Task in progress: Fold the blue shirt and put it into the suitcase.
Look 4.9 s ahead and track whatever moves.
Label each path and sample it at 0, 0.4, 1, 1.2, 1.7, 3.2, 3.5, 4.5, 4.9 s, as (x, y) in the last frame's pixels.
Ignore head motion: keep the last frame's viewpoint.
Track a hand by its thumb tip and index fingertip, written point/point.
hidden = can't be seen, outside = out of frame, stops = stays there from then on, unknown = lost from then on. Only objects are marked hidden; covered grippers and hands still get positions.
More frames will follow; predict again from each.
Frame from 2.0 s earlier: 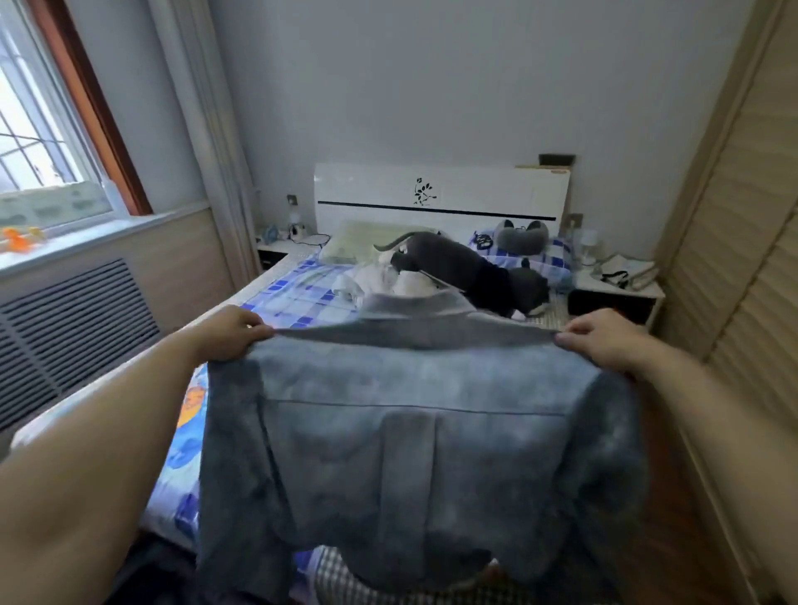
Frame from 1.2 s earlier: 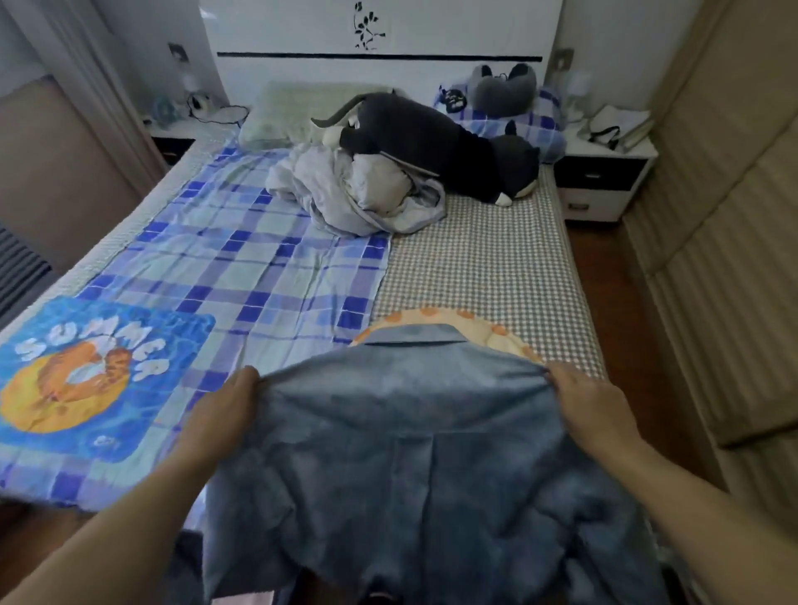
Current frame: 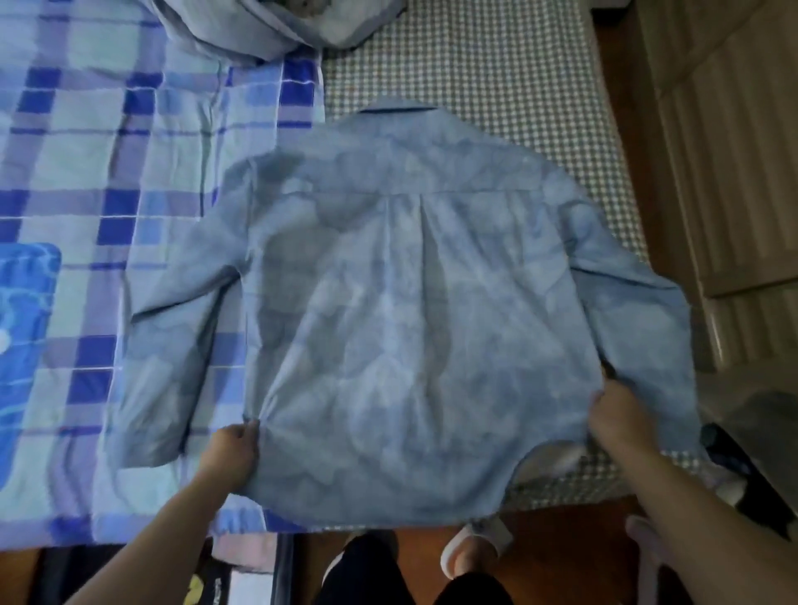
light blue shirt: (411, 318) (427, 354) (272, 307) (302, 291) (283, 276) (428, 335) (427, 338) (384, 335) (387, 316)
left hand: (246, 427)/(247, 445) (144, 454)/(106, 463) outside outside (13, 318)/outside (314, 375)/(291, 353) (254, 311)/(245, 322) (287, 233)/(272, 207) (418, 364)/(411, 333)
right hand: (603, 396)/(601, 402) (440, 377)/(439, 353) (253, 317)/(252, 275) (243, 306)/(246, 288) (228, 233)/(242, 202) (475, 325)/(474, 326) (487, 318)/(485, 313) (429, 336)/(440, 310) (597, 358)/(639, 335)

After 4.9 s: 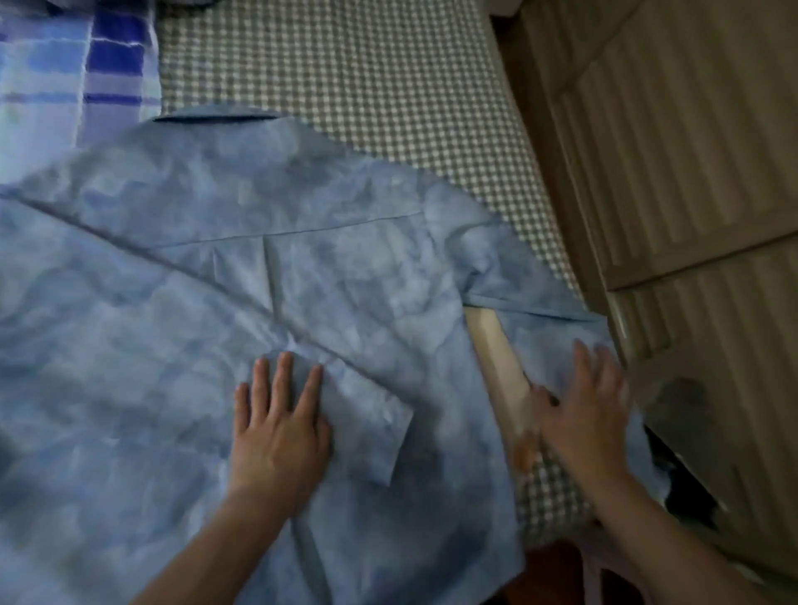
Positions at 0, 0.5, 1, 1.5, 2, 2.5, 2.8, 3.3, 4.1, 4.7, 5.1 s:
light blue shirt: (268, 362) (382, 367) (393, 351) (403, 347) (428, 325) (446, 334) (375, 349) (368, 347) (308, 492) (293, 439) (303, 383)
left hand: (318, 424)/(308, 379) (482, 312)/(471, 270) (496, 306)/(489, 265) (423, 200)/(415, 187) (488, 308)/(476, 288) (491, 304)/(486, 297) (490, 319)/(486, 300) (514, 332)/(499, 297) (19, 592)/(81, 592) (246, 438)/(206, 396) (265, 387)/(260, 388)
right hand: (536, 386)/(578, 351) (663, 364)/(673, 357) (606, 336)/(599, 354) (612, 318)/(609, 307) (652, 293)/(626, 298) (716, 244)/(682, 238) (642, 290)/(622, 286) (639, 299)/(627, 293) (336, 593)/(289, 532) (406, 244)/(366, 222) (423, 184)/(423, 177)

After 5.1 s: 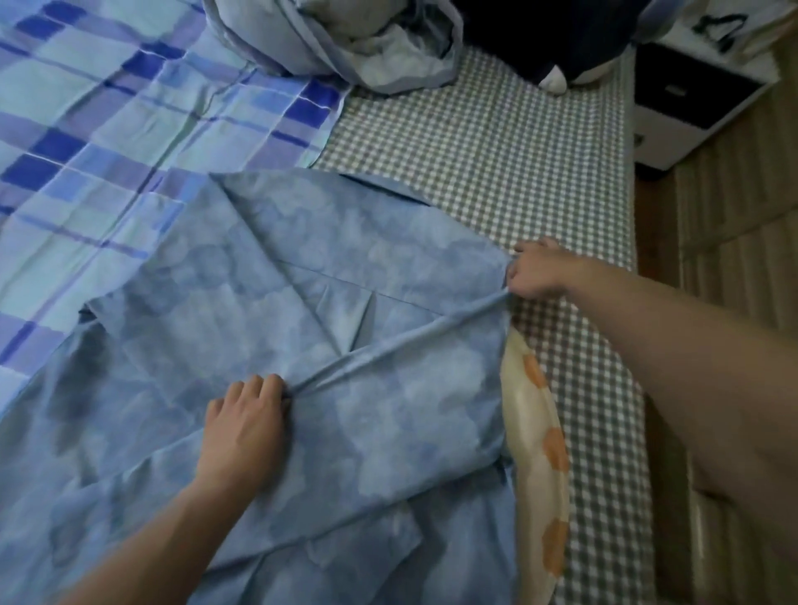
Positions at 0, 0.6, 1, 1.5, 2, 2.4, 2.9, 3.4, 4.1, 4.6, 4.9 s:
light blue shirt: (312, 424) (319, 429) (302, 440) (305, 446) (291, 438) (315, 433) (327, 435) (327, 455) (322, 458) (323, 440) (317, 441)
left hand: (278, 411)/(273, 409) (293, 419)/(274, 380) (254, 439)/(231, 401) (108, 389)/(51, 369) (132, 258)/(129, 255) (341, 473)/(357, 409) outside outside/(110, 582) (45, 375)/(76, 341) (233, 489)/(238, 428) (241, 476)/(239, 420)
right hand: (506, 288)/(511, 281) (462, 306)/(477, 271) (461, 318)/(487, 283) (476, 347)/(488, 355) (483, 446)/(486, 456) outside outside outside (519, 538)/(522, 539) (513, 594)/(558, 559) outside

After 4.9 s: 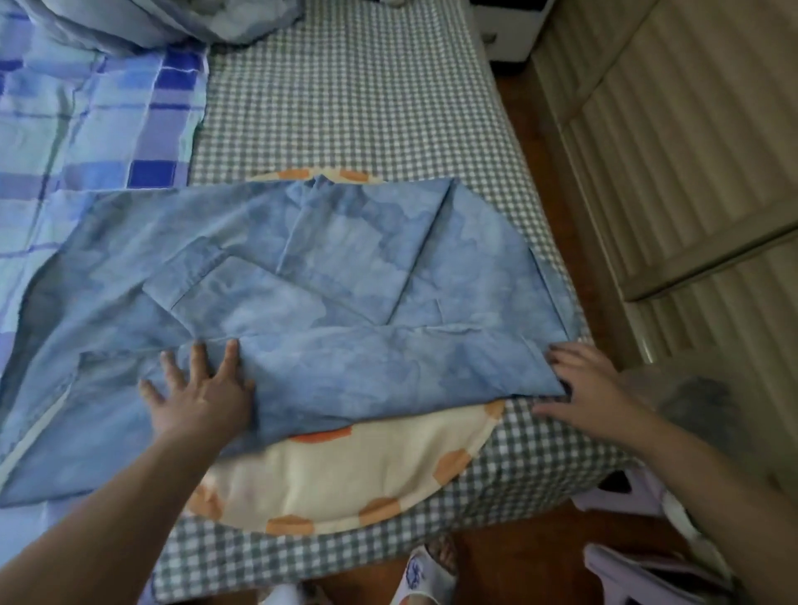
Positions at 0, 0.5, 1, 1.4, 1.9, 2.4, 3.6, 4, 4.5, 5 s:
light blue shirt: (299, 318) (327, 313) (327, 309) (332, 313) (311, 317) (318, 311) (329, 304) (330, 347) (332, 347) (339, 339)
left hand: (250, 374)/(229, 338) (345, 361)/(322, 323) (355, 362)/(333, 323) (257, 418)/(242, 378) (124, 382)/(116, 352) (268, 362)/(267, 323) (124, 219)/(128, 207) (116, 417)/(158, 383) (338, 334)/(331, 300) (337, 335)/(328, 301)
right hand: (521, 403)/(533, 378) (559, 382)/(570, 389) (479, 342)/(493, 308) (324, 383)/(328, 339) (351, 345)/(367, 326) (368, 319)/(375, 317) (420, 202)/(425, 203) (452, 312)/(440, 304) (505, 230)/(525, 228) (485, 225)/(486, 192)

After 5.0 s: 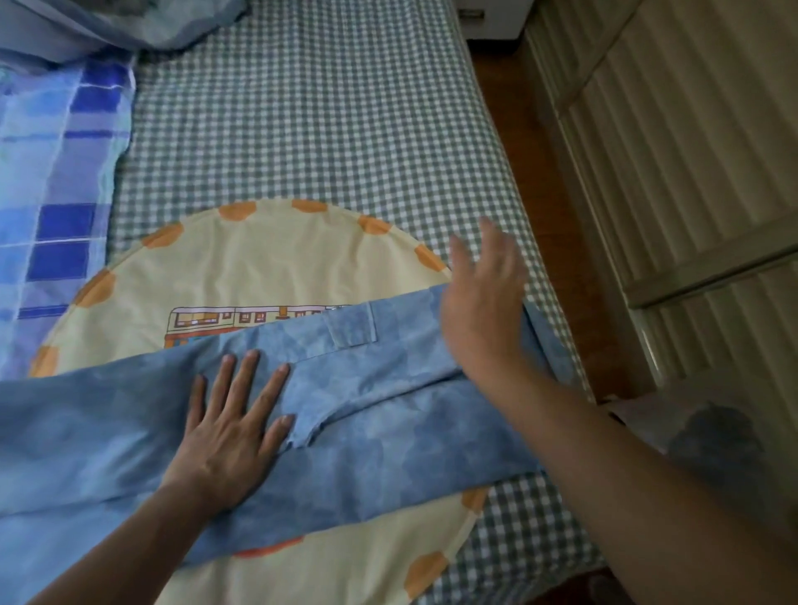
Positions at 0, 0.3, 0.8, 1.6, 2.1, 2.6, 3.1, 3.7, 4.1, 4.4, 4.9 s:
light blue shirt: (281, 430) (288, 428) (275, 433) (256, 434) (270, 424) (257, 382) (268, 384) (233, 433) (251, 407) (251, 409) (264, 393)
left hand: (284, 414)/(277, 367) (285, 418)/(277, 371) (291, 416)/(281, 371) (40, 428)/(6, 372) (47, 421)/(46, 406) outside outside/(223, 564) outside/(170, 593) (121, 549)/(108, 536) outside/(209, 539) (181, 558)/(210, 482)
right hand: (456, 277)/(456, 234) (448, 317)/(471, 281) (415, 380)/(429, 339) (248, 382)/(267, 336) (295, 470)/(278, 424) (339, 366)/(309, 333) outside/(282, 572) (349, 563)/(338, 561) (377, 506)/(383, 544) (370, 496)/(370, 480) (374, 502)/(334, 454)

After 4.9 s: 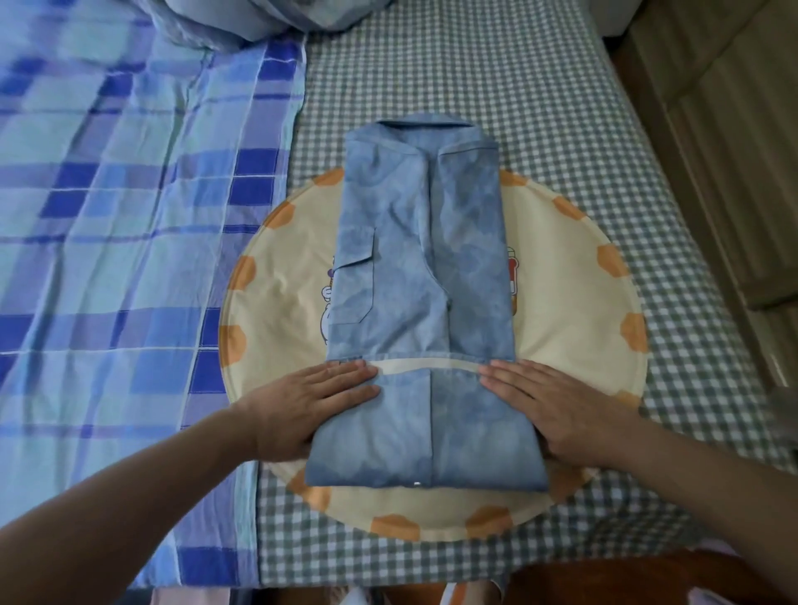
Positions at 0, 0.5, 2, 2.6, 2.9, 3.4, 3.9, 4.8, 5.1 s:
light blue shirt: (424, 306) (421, 310) (429, 300) (428, 288) (435, 339) (435, 343) (420, 328) (281, 302) (209, 409)
left hand: (351, 434)/(376, 375) (323, 349)/(295, 335) (321, 290)/(328, 290) (424, 310)/(404, 270) (376, 310)/(350, 293) (406, 307)/(385, 294) (432, 319)/(415, 282) (108, 269)/(215, 270) (118, 456)/(107, 448)
right hand: (516, 419)/(483, 368) (506, 349)/(515, 382) (529, 303)/(512, 305) (439, 288)/(448, 249) (469, 301)/(481, 278) (482, 272)/(492, 286) (437, 314)/(440, 286) (157, 364)/(195, 297) (171, 431)/(171, 416)

